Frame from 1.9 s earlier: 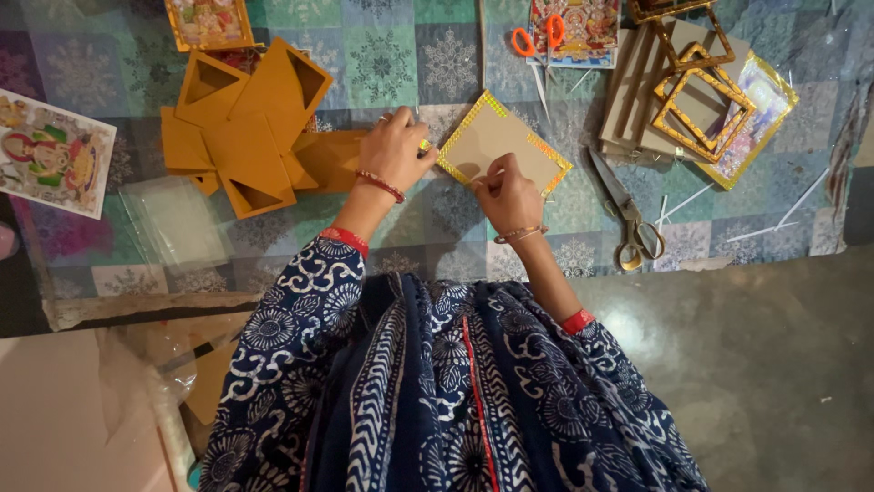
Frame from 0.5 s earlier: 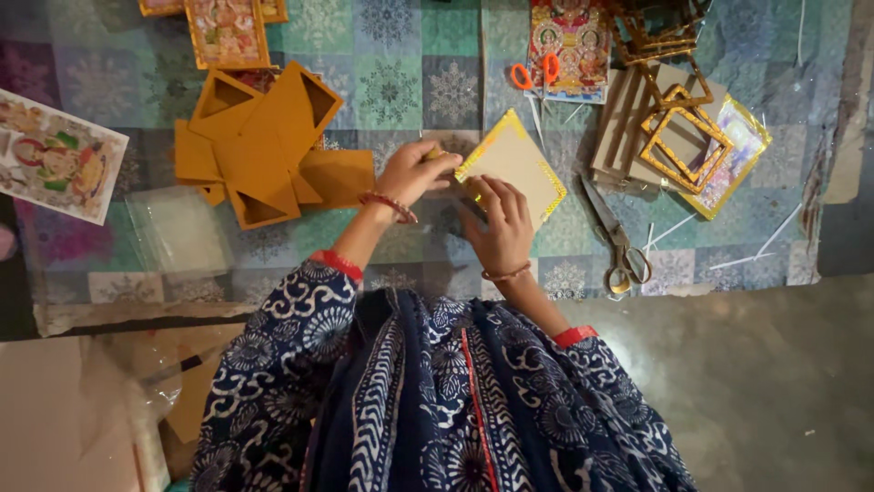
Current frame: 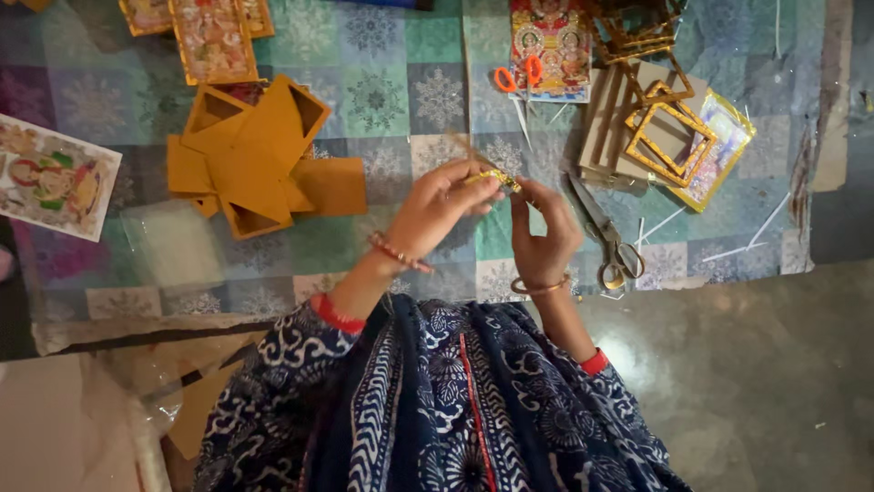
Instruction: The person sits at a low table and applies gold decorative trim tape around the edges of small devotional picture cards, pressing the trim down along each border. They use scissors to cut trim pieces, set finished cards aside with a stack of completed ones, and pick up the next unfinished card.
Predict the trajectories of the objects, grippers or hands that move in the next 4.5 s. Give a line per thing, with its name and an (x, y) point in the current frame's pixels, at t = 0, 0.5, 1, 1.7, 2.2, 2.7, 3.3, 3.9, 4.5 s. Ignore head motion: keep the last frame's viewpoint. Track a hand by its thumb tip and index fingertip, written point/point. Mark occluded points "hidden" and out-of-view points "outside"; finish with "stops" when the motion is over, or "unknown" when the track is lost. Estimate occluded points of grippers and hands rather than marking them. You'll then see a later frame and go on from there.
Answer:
gold-trimmed devotional picture card: (489, 175) (472, 188) (486, 179) (495, 198) (496, 192) (478, 199) (458, 203) (451, 220) (447, 226)
roll of gold trim tape: (489, 178) (515, 191) (546, 177) (553, 160) (558, 166) (551, 190) (530, 191) (511, 208) (534, 228)
left hand: (488, 184)/(500, 185) (511, 222)/(520, 199) (526, 206)/(525, 153) (519, 177)/(524, 164) (516, 173)/(526, 156) (498, 166)/(502, 145) (466, 161)/(465, 142) (435, 177)/(429, 158) (418, 180)/(415, 169)
right hand: (517, 196)/(523, 183) (502, 216)/(544, 173) (521, 198)/(543, 148) (548, 181)/(572, 140) (561, 160)/(574, 140) (553, 195)/(550, 172) (535, 197)/(528, 179) (514, 215)/(501, 198) (540, 236)/(536, 215)

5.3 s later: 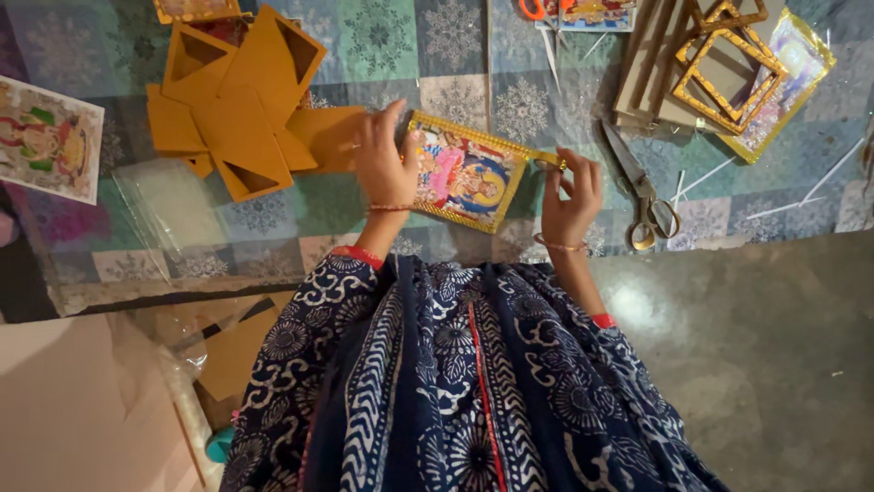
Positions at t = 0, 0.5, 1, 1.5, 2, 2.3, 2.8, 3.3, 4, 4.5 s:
left hand: (414, 133)/(399, 105) (418, 144)/(424, 110) (426, 148)/(433, 115) (434, 152)/(440, 118) stops
right hand: (555, 168)/(560, 148) (560, 168)/(565, 150) (556, 170)/(536, 156) (552, 172)/(529, 157) (549, 171)/(525, 154) (549, 172)/(525, 155) stops

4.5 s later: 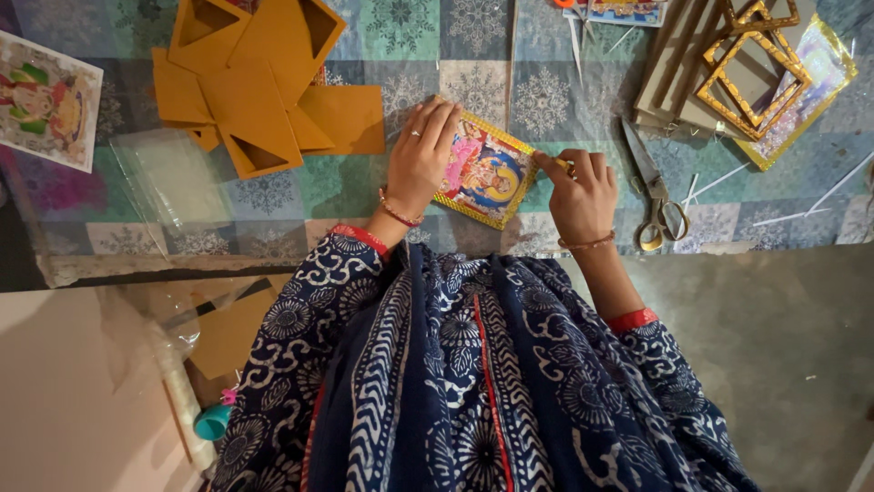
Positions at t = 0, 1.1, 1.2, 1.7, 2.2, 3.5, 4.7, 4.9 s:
gold-trimmed devotional picture card: (475, 165) (477, 165) (477, 165) (472, 163) (469, 160) (553, 174) (477, 191) (476, 189)
roll of gold trim tape: (565, 165) (565, 164) (565, 165) (562, 169) (562, 169) (608, 136) (520, 162) (517, 176)
left hand: (446, 138)/(455, 105) (446, 135)/(455, 103) (446, 135)/(456, 103) (458, 145)/(466, 111) (492, 163)/(511, 133) (539, 249)/(563, 108) (483, 134)/(499, 114) (481, 133)/(499, 111)
right hand: (562, 174)/(537, 154) (562, 173)/(538, 154) (562, 174)/(539, 153) (557, 179)/(537, 154) (559, 178)/(538, 153) (603, 151)/(630, 125) (519, 175)/(517, 147) (516, 184)/(512, 158)

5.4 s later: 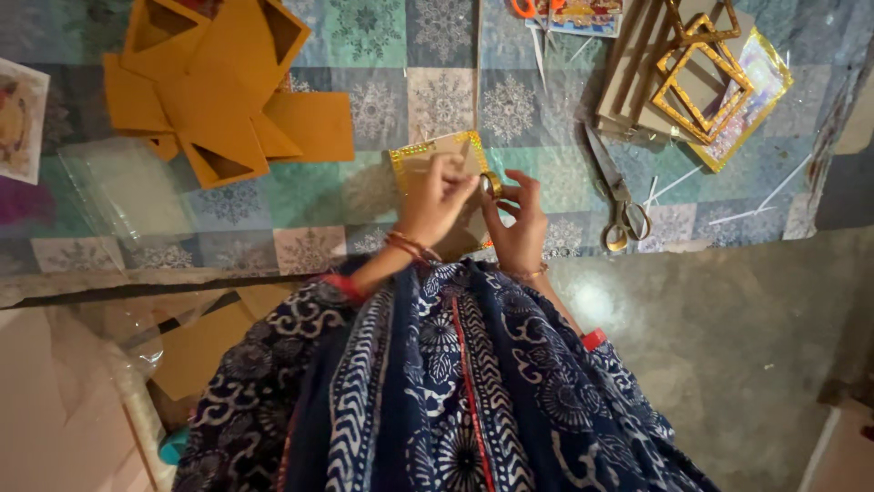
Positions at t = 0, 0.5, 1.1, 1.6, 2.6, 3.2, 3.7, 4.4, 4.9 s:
roll of gold trim tape: (490, 186) (478, 203) (472, 196) (464, 218) (468, 230) (472, 240) (459, 241) (451, 241) (444, 239)
large metal scissors: (619, 194) (619, 194) (617, 196) (581, 219) (548, 218) (564, 146) (591, 164) stops
left hand: (477, 178)/(461, 159) (486, 178)/(467, 154) (489, 188)/(459, 161) (471, 194)/(447, 183) (470, 210)/(447, 194) (465, 228)/(453, 207) (448, 228)/(435, 208) (441, 226)/(431, 202) (434, 217)/(433, 192)
right hand: (486, 198)/(508, 172) (487, 225)/(496, 203) (611, 227)/(619, 215) (589, 244)/(597, 247) (563, 236)/(581, 233) (564, 162)/(561, 149) (482, 201)/(474, 166) (477, 193)/(477, 147) (461, 173)/(467, 155)

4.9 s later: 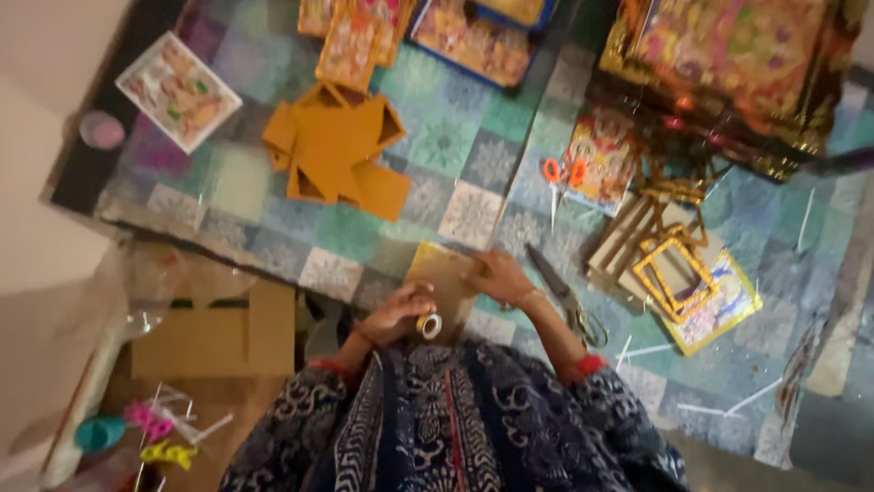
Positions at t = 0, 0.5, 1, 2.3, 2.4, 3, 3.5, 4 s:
gold-trimmed devotional picture card: (442, 288) (434, 274) (437, 292) (480, 177) (485, 170) (502, 153) outside outside
roll of gold trim tape: (429, 325) (393, 282) (378, 290) (419, 265) (423, 272) (416, 252) (423, 242) (434, 236)
left hand: (428, 303)/(436, 284) (389, 258)/(396, 238) (373, 267)/(380, 252) (422, 244)/(431, 218) (426, 251)/(438, 225) (418, 235)/(429, 224) (423, 223)/(433, 207) (432, 223)/(438, 208)
right hand: (464, 277)/(474, 267) (460, 237)/(470, 217) (444, 274)/(459, 261) (529, 196)/(516, 194) (521, 195)/(508, 191) (512, 184)/(529, 170) outside (469, 154)/(477, 128)

